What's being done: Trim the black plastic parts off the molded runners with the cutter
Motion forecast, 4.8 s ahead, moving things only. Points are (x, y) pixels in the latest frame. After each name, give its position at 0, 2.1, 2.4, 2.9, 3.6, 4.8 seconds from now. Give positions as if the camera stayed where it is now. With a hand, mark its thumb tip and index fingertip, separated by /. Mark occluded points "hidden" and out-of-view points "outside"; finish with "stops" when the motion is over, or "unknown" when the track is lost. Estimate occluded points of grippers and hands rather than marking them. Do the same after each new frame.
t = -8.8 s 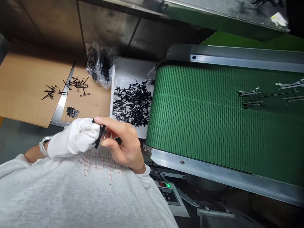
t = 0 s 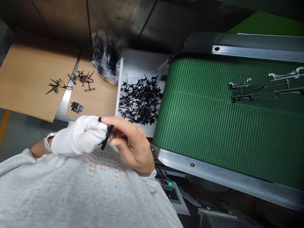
slim metal cutter: (113, 135) (121, 120) (137, 115) (138, 117) (144, 124) (126, 118)
small black plastic part: (107, 136) hidden (80, 107) hidden hidden hidden
black runner with four molded parts: hidden hidden hidden hidden (129, 113) (103, 128)
right hand: (109, 144)/(96, 120) (114, 113)/(109, 111) (132, 110)/(135, 109) (131, 112)/(132, 110) (140, 112)/(140, 116) (128, 129)/(119, 106)

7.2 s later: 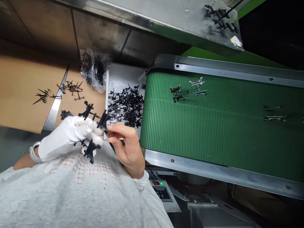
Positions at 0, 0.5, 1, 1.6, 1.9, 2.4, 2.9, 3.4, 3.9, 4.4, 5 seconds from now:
slim metal cutter: (110, 134) (110, 135) (111, 137) (111, 136) (118, 128) (110, 134) (110, 135) (109, 144) (105, 143) (105, 142) (102, 146)
black runner with four molded parts: (91, 131) (91, 133) (91, 133) (93, 133) (94, 134) (93, 131) (93, 131) (93, 129) (92, 127) (92, 126) (90, 120)
left hand: (97, 124)/(94, 135) (96, 130)/(88, 139) (93, 129)/(88, 138) (97, 128)/(94, 140) (98, 129)/(96, 140) (96, 126)/(89, 136) (95, 126)/(93, 138) (100, 121)/(96, 132) (105, 120)/(95, 130) (108, 120)/(97, 129) (99, 108)/(95, 118)
right hand: (106, 139)/(104, 127) (106, 139)/(104, 129) (106, 145)/(107, 132) (106, 142)/(107, 131) (112, 135)/(114, 123) (105, 141)/(107, 127) (107, 141)/(108, 129) (104, 150)/(106, 134) (99, 148)/(100, 137) (101, 150)/(99, 136) (96, 155)/(95, 141)

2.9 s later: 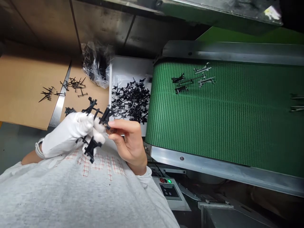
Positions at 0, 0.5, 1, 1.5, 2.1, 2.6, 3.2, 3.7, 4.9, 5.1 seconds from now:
slim metal cutter: (111, 131) (110, 140) (106, 140) (106, 139) (103, 142) (102, 139) (102, 143) (115, 118) (114, 116) (115, 120)
black runner with four molded parts: (93, 127) (92, 125) (92, 123) (92, 122) (90, 115) (90, 116) (91, 115) (90, 110) (94, 108) (102, 104)
left hand: (95, 121)/(94, 135) (99, 116)/(97, 128) (104, 115)/(95, 126) (107, 115)/(98, 125) (99, 102)/(97, 114) (99, 101)/(96, 115) (100, 101)/(93, 112) (92, 96)/(94, 108) (86, 108)/(92, 109) unknown
right hand: (108, 138)/(108, 124) (105, 146)/(106, 130) (100, 145)/(100, 133) (102, 146)/(99, 133) (98, 151)/(96, 137) (98, 147)/(96, 136) (96, 150)/(95, 139) (102, 119)/(107, 109) (102, 110)/(102, 115) (110, 108)/(106, 113)

